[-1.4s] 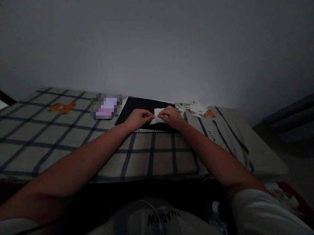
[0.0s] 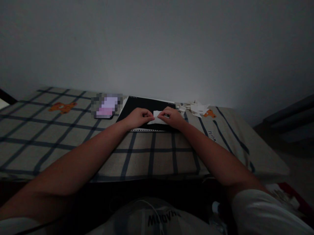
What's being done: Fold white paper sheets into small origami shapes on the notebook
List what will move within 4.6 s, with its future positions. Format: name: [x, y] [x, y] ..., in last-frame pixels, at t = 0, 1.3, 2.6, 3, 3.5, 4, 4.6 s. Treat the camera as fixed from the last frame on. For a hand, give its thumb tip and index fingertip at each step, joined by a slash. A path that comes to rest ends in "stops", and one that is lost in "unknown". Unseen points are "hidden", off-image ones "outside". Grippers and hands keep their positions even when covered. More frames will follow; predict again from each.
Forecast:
left hand: [156, 119]/[152, 120] [155, 120]/[157, 115] [155, 122]/[157, 117] [157, 125]/[158, 116] [157, 125]/[159, 121] [158, 124]/[157, 115] [158, 125]/[156, 113]
right hand: [158, 116]/[158, 119] [160, 117]/[157, 115] [158, 120]/[155, 115] stops

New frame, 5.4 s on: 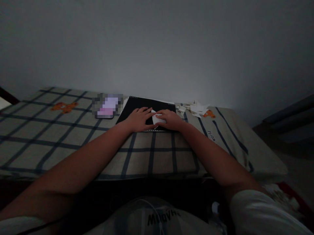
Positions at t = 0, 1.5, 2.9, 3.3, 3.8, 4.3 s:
left hand: [157, 127]/[157, 113] [156, 125]/[154, 119] [154, 124]/[154, 123] [155, 124]/[154, 122] [156, 120]/[153, 121] [156, 125]/[153, 120]
right hand: [156, 124]/[155, 117] [156, 128]/[154, 117] [156, 118]/[152, 116] [156, 119]/[151, 115] [157, 124]/[154, 121] [159, 126]/[156, 122]

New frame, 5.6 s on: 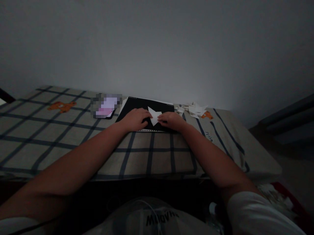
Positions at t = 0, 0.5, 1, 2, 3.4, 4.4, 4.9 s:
left hand: [148, 122]/[152, 117] [150, 113]/[150, 113] [151, 113]/[151, 114] [149, 114]/[151, 112] [152, 118]/[154, 115] stops
right hand: [160, 122]/[157, 122] [162, 112]/[161, 111] [159, 117]/[158, 111] [161, 119]/[160, 120] [158, 116]/[156, 117] [159, 115]/[160, 116] [158, 114]/[160, 115]

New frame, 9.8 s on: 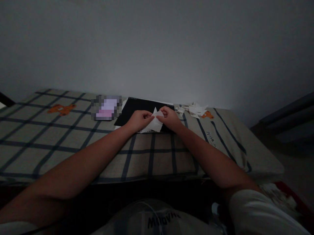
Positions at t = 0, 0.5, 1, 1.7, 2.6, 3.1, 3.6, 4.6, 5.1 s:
folded white paper sheet: [155, 121] [154, 115] stops
left hand: [154, 118]/[153, 119] [149, 113]/[150, 112] [154, 118]/[153, 119] [155, 129]/[158, 120] [157, 133]/[158, 120] [158, 134]/[158, 119] [159, 136]/[159, 120] [159, 135]/[158, 121] [159, 134]/[157, 116]
right hand: [157, 118]/[159, 114] [158, 113]/[161, 109] [163, 116]/[162, 109] [163, 116]/[164, 114] [164, 113]/[164, 115] [165, 116]/[163, 116] [163, 116]/[164, 118] [164, 121]/[163, 123] [164, 122]/[164, 124]

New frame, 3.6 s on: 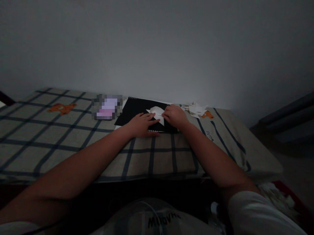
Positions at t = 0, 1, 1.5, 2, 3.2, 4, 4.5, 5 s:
right hand: [163, 115]/[164, 117] [164, 121]/[163, 123] [165, 121]/[164, 124] unknown

